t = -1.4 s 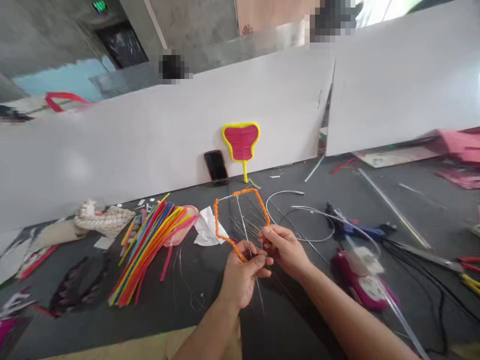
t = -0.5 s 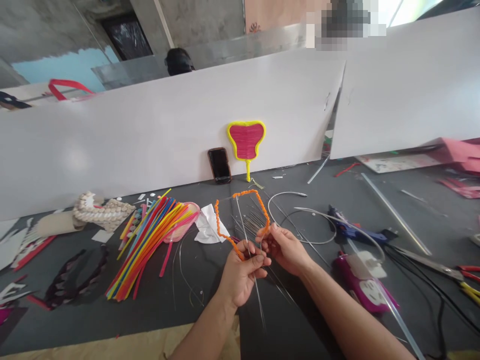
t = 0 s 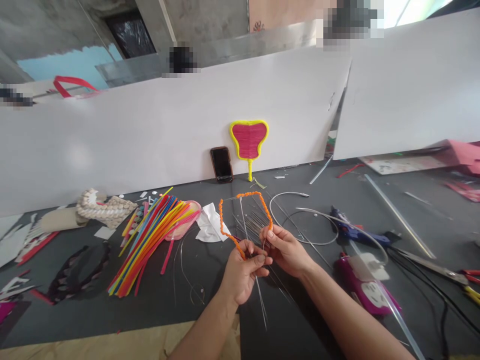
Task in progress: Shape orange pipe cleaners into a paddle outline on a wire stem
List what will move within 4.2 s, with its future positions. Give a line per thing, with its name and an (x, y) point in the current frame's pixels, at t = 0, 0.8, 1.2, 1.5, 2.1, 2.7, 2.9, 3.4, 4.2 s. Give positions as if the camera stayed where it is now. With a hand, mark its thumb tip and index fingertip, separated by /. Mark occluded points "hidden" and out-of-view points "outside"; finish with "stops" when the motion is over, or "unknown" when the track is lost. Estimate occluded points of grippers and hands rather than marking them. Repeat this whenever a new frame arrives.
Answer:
wire paddle frame wrapped with orange pipe cleaners: (246, 227) (249, 230) (242, 224) (243, 226) (235, 239) (243, 236) (245, 234) (245, 232) (247, 222)
left hand: (268, 255)/(252, 253) (252, 241)/(255, 244) (248, 239)/(249, 241) (241, 234)/(242, 230) (215, 234)/(217, 235) (219, 230)/(225, 231) (219, 228)/(224, 226) (223, 234)/(227, 235) (232, 234)/(232, 223)
right hand: (268, 231)/(266, 238) (265, 231)/(264, 236) (256, 245)/(256, 242) (257, 244)/(258, 245) (249, 279)/(238, 253) (245, 259)/(242, 256) (245, 260)/(243, 259) (245, 259)/(244, 257) (270, 226)/(268, 227)

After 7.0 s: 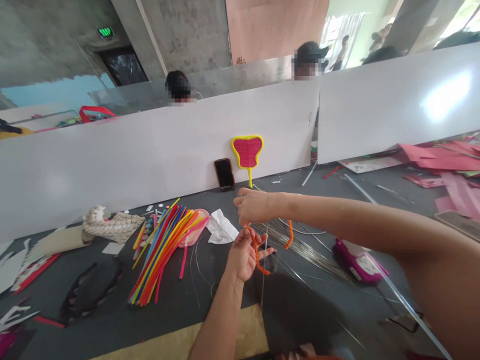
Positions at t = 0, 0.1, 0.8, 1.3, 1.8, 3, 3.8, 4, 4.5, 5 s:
wire paddle frame wrapped with orange pipe cleaners: (268, 235) (267, 235) (243, 215) (258, 209) (268, 206) (269, 207) (265, 211) stops
left hand: (250, 228)/(253, 236) (250, 228)/(253, 237) (247, 229)/(245, 229) (255, 222)/(256, 222) (255, 206)/(253, 211) (261, 213)/(260, 215) (249, 212)/(248, 212) (248, 212)/(247, 213) (241, 209)/(245, 209) (248, 212)/(249, 218)
right hand: (253, 220)/(255, 226) (253, 221)/(255, 226) (282, 195)/(277, 194) (262, 232)/(261, 240) (267, 229)/(265, 238) (266, 229)/(265, 239) (265, 235)/(268, 247) stops

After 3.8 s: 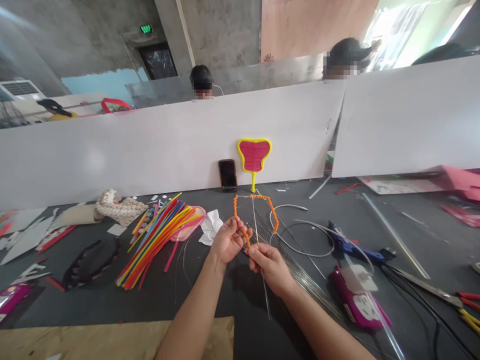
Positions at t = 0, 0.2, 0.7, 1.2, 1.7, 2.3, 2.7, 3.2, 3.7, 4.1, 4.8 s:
left hand: (238, 220)/(238, 220) (238, 220)/(237, 220) (231, 215)/(236, 216) (237, 220)/(238, 226) (234, 217)/(239, 221) (237, 221)/(238, 224) (236, 221)/(237, 225) (240, 223)/(241, 226) (245, 226)/(248, 228) (254, 237)/(260, 241) (260, 259)/(252, 240)
right hand: (249, 248)/(251, 261) (249, 248)/(252, 262) (248, 246)/(249, 259) (249, 246)/(251, 261) (250, 245)/(250, 258) (250, 246)/(248, 256) (249, 247)/(247, 256) (251, 247)/(249, 256) (252, 244)/(252, 258) (250, 247)/(247, 255) (261, 240)/(258, 241)

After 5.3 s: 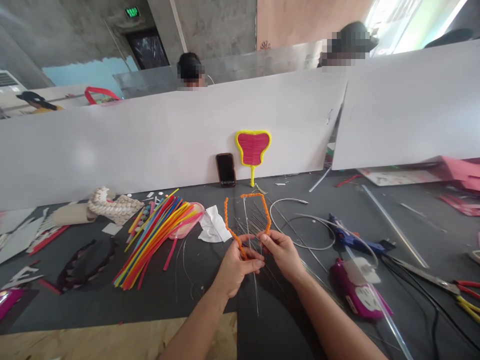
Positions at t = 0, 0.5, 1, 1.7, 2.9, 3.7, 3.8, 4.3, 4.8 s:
wire paddle frame wrapped with orange pipe cleaners: (247, 225) (248, 224) (246, 218) (244, 215) (243, 217) (237, 215) (233, 218) (248, 232) (247, 233)
left hand: (265, 262)/(253, 238) (254, 249)/(251, 239) (249, 244)/(248, 243) (247, 244)/(248, 248) (233, 227)/(233, 222) (247, 243)/(250, 242) (242, 244)/(245, 243) (256, 264)/(254, 260) (262, 269)/(257, 263)
right hand: (262, 233)/(257, 237) (259, 239)/(257, 245) (256, 241)/(258, 250) (247, 247)/(248, 255) (245, 251)/(248, 259) (245, 257)/(246, 262) (253, 246)/(252, 254) (273, 230)/(267, 229) (269, 230)/(267, 231)

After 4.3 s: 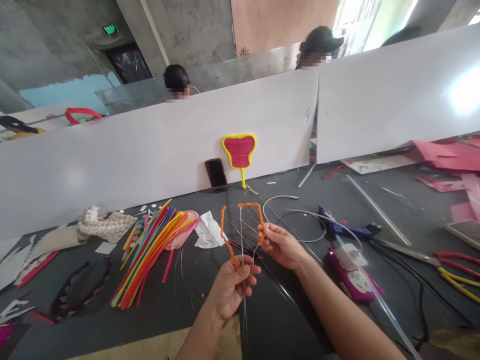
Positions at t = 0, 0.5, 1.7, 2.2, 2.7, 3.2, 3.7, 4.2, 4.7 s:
wire paddle frame wrapped with orange pipe cleaners: (241, 234) (241, 236) (246, 239) (226, 233) (218, 228) (232, 229) (231, 206) (237, 159) (232, 172)
left hand: (252, 265)/(250, 261) (258, 269)/(254, 263) (263, 275)/(258, 270) (243, 266)/(238, 259) (233, 258)/(231, 251) (247, 257)/(245, 251) (247, 234)/(243, 230) (228, 166)/(228, 166) (218, 155)/(218, 153)
right hand: (264, 229)/(260, 229) (261, 230)/(260, 231) (267, 223)/(260, 224) (269, 210)/(267, 203) (248, 219)/(245, 215) (256, 221)/(251, 218) (243, 218)/(242, 217) (242, 167)/(243, 168) (247, 154)/(243, 155)

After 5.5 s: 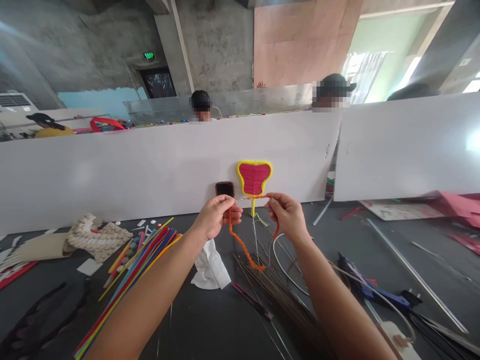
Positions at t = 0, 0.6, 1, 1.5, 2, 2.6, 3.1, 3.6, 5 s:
wire paddle frame wrapped with orange pipe cleaners: (254, 229) (250, 251) (251, 261) (252, 262) (252, 263) (257, 251) (263, 272) (274, 291) (271, 292)
left hand: (236, 198)/(236, 203) (254, 223)/(256, 222) (255, 221)/(263, 223) (251, 225)/(256, 237) (252, 224)/(259, 233) (253, 217)/(252, 202) (246, 240)/(245, 247) (258, 250)/(257, 262) (250, 247)/(249, 259)
right hand: (269, 198)/(266, 196) (262, 222)/(257, 215) (262, 231)/(260, 224) (267, 230)/(259, 231) (267, 232)/(261, 220) (277, 223)/(273, 222) (272, 229)/(269, 212) (263, 241)/(250, 244) (258, 244)/(246, 248)

